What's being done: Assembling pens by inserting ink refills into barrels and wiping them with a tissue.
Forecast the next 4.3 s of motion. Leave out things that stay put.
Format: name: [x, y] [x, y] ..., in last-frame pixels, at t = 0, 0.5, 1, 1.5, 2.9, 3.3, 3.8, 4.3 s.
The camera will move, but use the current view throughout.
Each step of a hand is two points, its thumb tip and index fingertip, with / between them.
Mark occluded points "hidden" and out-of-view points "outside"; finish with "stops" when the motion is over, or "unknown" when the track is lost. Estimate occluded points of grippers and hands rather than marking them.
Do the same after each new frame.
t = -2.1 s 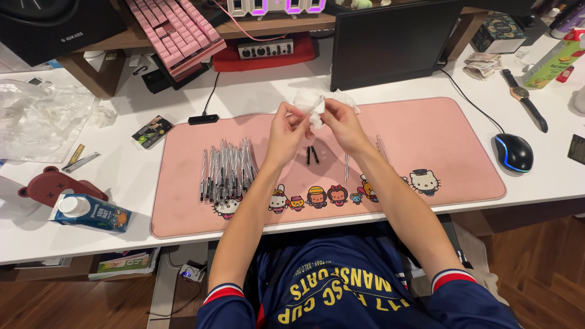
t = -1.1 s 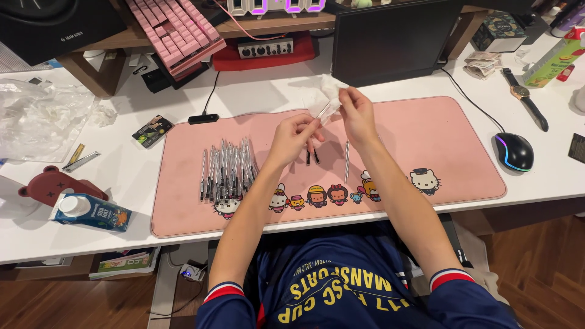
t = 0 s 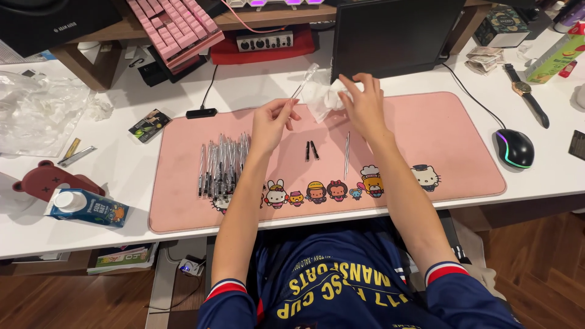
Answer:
clear pen barrel: [301, 88] [290, 104] [294, 109] [294, 108] [306, 99] stops
right hand: [342, 93]/[341, 79] [396, 116]/[400, 115] [378, 142]/[384, 142] [370, 136]/[378, 134] [345, 84]/[347, 82] stops

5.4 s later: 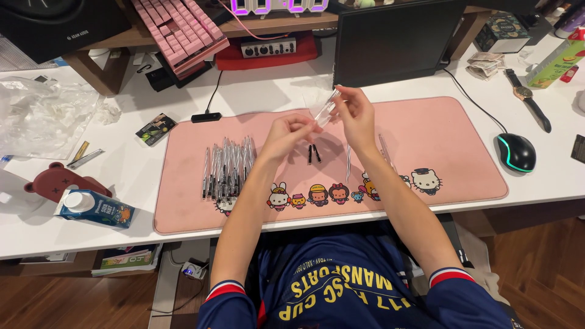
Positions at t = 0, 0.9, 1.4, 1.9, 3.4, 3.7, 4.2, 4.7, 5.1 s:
white tissue: [327, 103] [327, 103] [327, 103] [327, 103] [336, 100] [337, 100] [334, 101] [333, 99] [342, 86]
clear pen barrel: [322, 111] [310, 132] [293, 148] [296, 153] [287, 158] stops
thin ink refill: [347, 162] [347, 162] [347, 162] [349, 158] [300, 96] stops
left hand: [316, 124]/[315, 123] [308, 134]/[305, 136] [291, 144]/[284, 149] [300, 149]/[288, 154] [302, 115]/[302, 114] stops
right hand: [335, 98]/[336, 88] [332, 106]/[332, 105] [353, 143]/[359, 147] [355, 149]/[361, 152] [338, 104]/[347, 95] [340, 97]/[350, 96] [335, 93]/[343, 94] [341, 94]/[343, 96] [351, 79]/[350, 84]

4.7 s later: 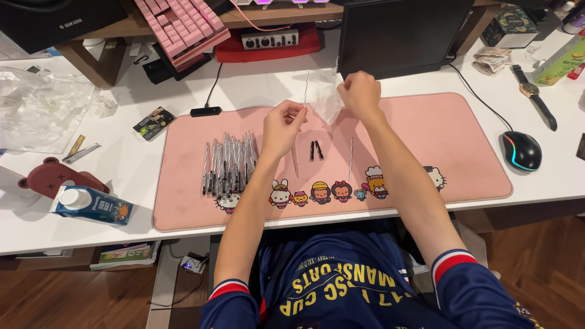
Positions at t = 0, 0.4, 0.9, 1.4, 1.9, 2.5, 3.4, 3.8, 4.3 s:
white tissue: [336, 93] [348, 81] [324, 94] [323, 102] [340, 89] [318, 102] [316, 123] [321, 116] [350, 75]
thin ink refill: [306, 91] [306, 92] [314, 88] [325, 91] [332, 102] [320, 87] [304, 106] [292, 99] [296, 104]
left hand: [305, 111]/[305, 110] [305, 112]/[304, 110] [315, 107]/[318, 108] [323, 115]/[325, 114] [326, 122]/[327, 121] [319, 112]/[321, 110] [306, 103]/[309, 102] [284, 92]/[288, 91] [286, 93]/[290, 91]
right hand: [343, 88]/[345, 90] [355, 73]/[353, 78] [332, 91]/[325, 98] [325, 96]/[319, 99] [343, 80]/[335, 83] [317, 100]/[314, 101] [314, 121]/[314, 128] [320, 116]/[319, 122] [354, 73]/[359, 73]

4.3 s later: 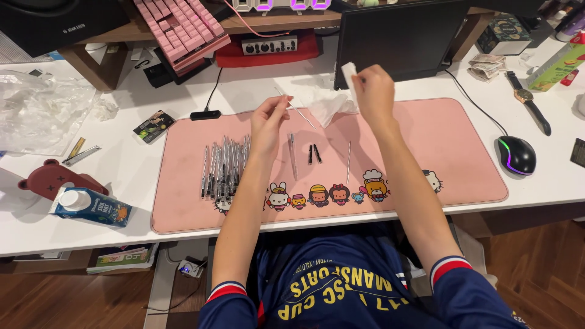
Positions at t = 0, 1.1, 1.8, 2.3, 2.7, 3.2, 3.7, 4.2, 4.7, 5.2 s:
white tissue: [349, 80] [337, 98] stops
clear pen barrel: [292, 154] [292, 154] [298, 144] [322, 135] [325, 136] [324, 134] [316, 127] [317, 136] [312, 138] [290, 148]
thin ink refill: [296, 109] [354, 82] [351, 101] [353, 99] [357, 97] [343, 106] [315, 125] [316, 138] [311, 141] [290, 151]
left hand: [286, 98]/[290, 96] [301, 117]/[295, 121] [302, 141]/[295, 146] [321, 133]/[327, 138] [322, 138]/[331, 142] [322, 134]/[329, 139] [317, 122]/[323, 124] [319, 126]/[319, 124] [316, 132]/[314, 126] [290, 137]/[284, 119]
right hand: [353, 78]/[358, 79] [368, 81]/[362, 79] [360, 84]/[365, 74] [369, 81]/[374, 71] [373, 80]/[379, 71] [354, 88]/[359, 80] [328, 104]/[320, 98] [322, 111]/[315, 103] [315, 118]/[310, 108] [346, 121]/[353, 126]

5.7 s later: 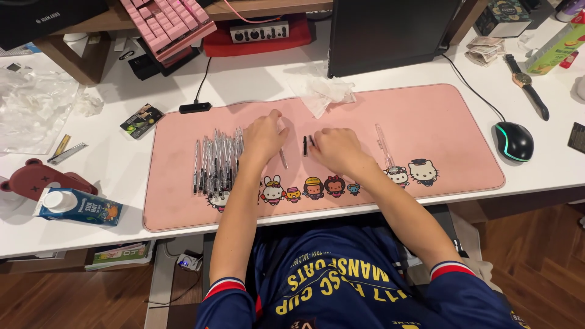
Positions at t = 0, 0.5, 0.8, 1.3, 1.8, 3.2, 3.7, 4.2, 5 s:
white tissue: [331, 90] [331, 90] [331, 90] [333, 78] [314, 75] [314, 90] [314, 87] [324, 76] [304, 88]
small black pen part: [312, 141] [301, 107] [291, 106] [293, 99] [309, 106] [313, 107] [309, 100] [300, 102] [306, 112]
left hand: [285, 131]/[280, 119] [308, 112]/[308, 114] [294, 102]/[295, 105] [289, 102]/[292, 99] [305, 105]/[299, 106] [312, 110]/[315, 113] [303, 101]/[304, 100] [291, 96]/[291, 96] [309, 106]/[298, 108]
right hand: [313, 150]/[323, 148] [310, 121]/[312, 121] [303, 117]/[310, 110] [348, 80]/[352, 79] [328, 85]/[324, 84] [320, 92]/[317, 100] [318, 93]/[318, 98] [327, 86]/[324, 90] [310, 99]/[308, 104]

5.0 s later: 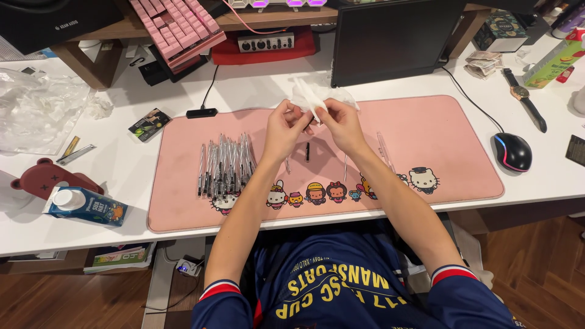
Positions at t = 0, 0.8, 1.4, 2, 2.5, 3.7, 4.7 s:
white tissue: [309, 97] [315, 99] [317, 95] [316, 95] [343, 73] [322, 102] [322, 102]
clear pen barrel: [287, 164] [287, 164] [287, 164] [287, 164] [287, 164] [286, 156] [307, 118]
thin ink refill: [287, 165] [287, 165] [287, 165] [287, 165] [287, 165] [286, 158] [305, 119]
small black pen part: [311, 119] [313, 115] [315, 112] [314, 112] [307, 101] [321, 99] [333, 104]
left hand: [313, 113]/[302, 116] [312, 117]/[311, 118] [312, 115]/[313, 115] [311, 116]/[309, 116] [299, 108]/[300, 113] [290, 134]/[278, 136] [307, 118]/[306, 119]
right hand: [314, 107]/[312, 112] [321, 106]/[321, 108] [323, 103]/[320, 104] [323, 103]/[321, 105] [350, 86]/[352, 87] [333, 98]/[334, 92] [340, 91]/[339, 83]

